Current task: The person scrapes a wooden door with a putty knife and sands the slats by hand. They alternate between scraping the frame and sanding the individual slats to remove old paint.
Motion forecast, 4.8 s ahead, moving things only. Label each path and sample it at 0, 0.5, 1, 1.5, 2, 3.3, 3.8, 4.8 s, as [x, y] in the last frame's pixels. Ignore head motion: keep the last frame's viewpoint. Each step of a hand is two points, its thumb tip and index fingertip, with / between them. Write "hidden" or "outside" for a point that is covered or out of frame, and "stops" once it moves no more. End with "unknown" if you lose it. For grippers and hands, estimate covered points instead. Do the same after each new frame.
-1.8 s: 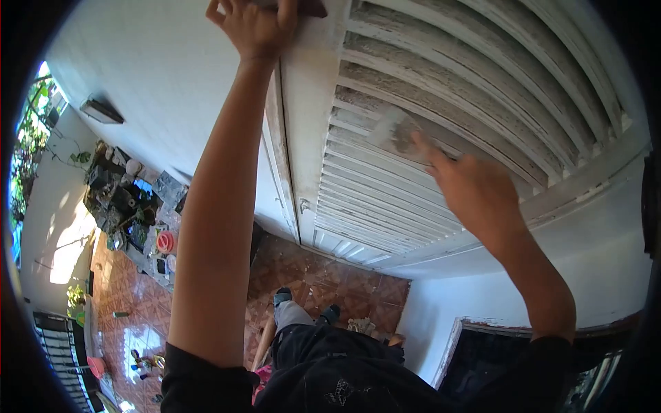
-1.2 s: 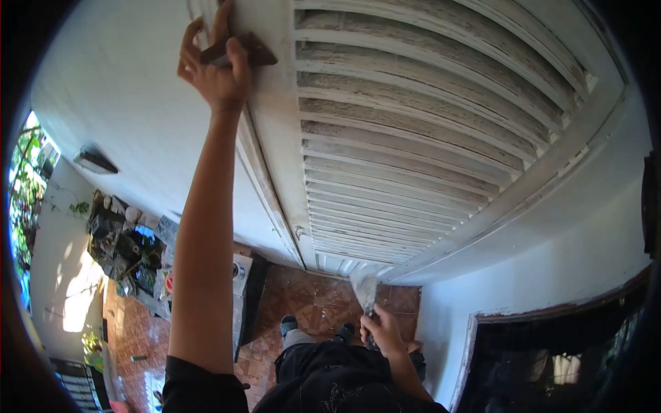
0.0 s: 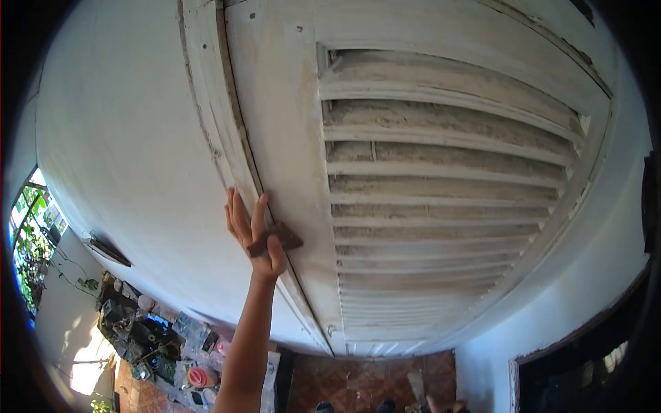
putty knife with black handle: [419, 393] [389, 385] [365, 366] [356, 378] [336, 360] [199, 198] stops
folded brown sandpaper: [276, 241] [277, 272] [354, 379] [368, 394] [358, 387] [412, 255] [360, 254] [424, 258]
left hand: [273, 234]/[259, 194] [285, 273]/[280, 232] [366, 387]/[372, 384] [361, 395]/[372, 382] [347, 385]/[354, 363] [211, 204]/[210, 147] [211, 198]/[211, 149] [211, 194]/[212, 148]
right hand: [418, 408]/[427, 394] [401, 398]/[403, 380] [373, 365]/[379, 351] [364, 399]/[366, 390] [357, 391]/[347, 380] [396, 273]/[396, 248] [374, 275]/[362, 251] [423, 274]/[416, 247]

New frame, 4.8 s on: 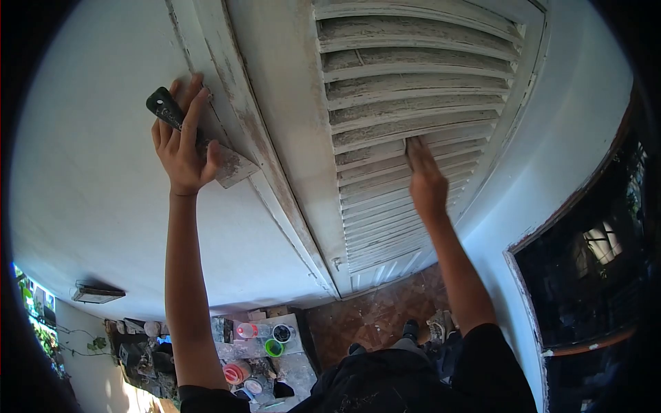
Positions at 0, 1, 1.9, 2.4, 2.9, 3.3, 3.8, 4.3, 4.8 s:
putty knife with black handle: [203, 144] [212, 145] [215, 146] [221, 147] [221, 148] [222, 149] [220, 147] [217, 146] [215, 145]
folded brown sandpaper: [412, 151] [357, 160] [408, 148] [412, 145] [358, 158] [360, 156] [395, 151] [383, 154] [382, 153]
right hand: [415, 166]/[403, 142] [367, 169]/[360, 157] [391, 155]/[393, 149] [396, 155]/[399, 143] [365, 170]/[362, 158] [371, 174]/[367, 156] [386, 162]/[382, 151] [387, 162]/[384, 150] [378, 169]/[374, 157]

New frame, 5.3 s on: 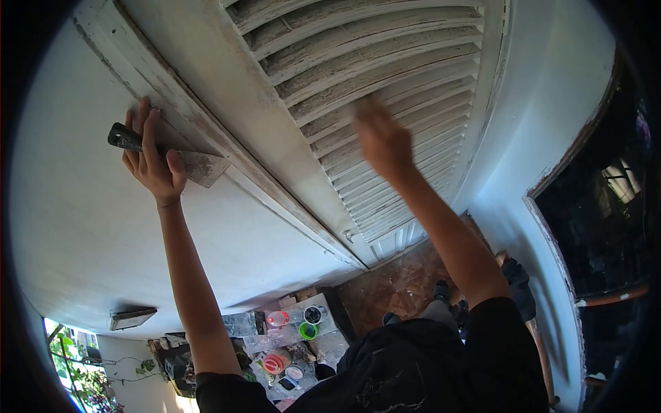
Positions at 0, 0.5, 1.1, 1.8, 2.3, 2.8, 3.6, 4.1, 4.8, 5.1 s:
putty knife with black handle: [170, 156] [170, 157] [165, 163] [108, 89] [113, 92] [120, 91] [119, 89] [122, 87] [106, 80] [105, 78]
folded brown sandpaper: [364, 107] [361, 111] [326, 126] [421, 85] [423, 90] [362, 117] [364, 119] [413, 93] [350, 121] [361, 117]
left hand: [167, 148]/[153, 107] [170, 149]/[153, 108] [171, 158]/[153, 110] [78, 75]/[77, 40] [85, 79]/[76, 35] [92, 68]/[77, 39] [93, 66]/[77, 38] [96, 63]/[78, 37] [89, 65]/[80, 35] [85, 66]/[82, 31]
right hand: [363, 121]/[358, 108] [364, 124]/[354, 111] [353, 136]/[336, 123] [427, 106]/[418, 79] [419, 100]/[416, 73] [375, 126]/[363, 104] [379, 126]/[364, 103] [408, 105]/[399, 87] [368, 126]/[356, 107] [375, 123]/[365, 100]

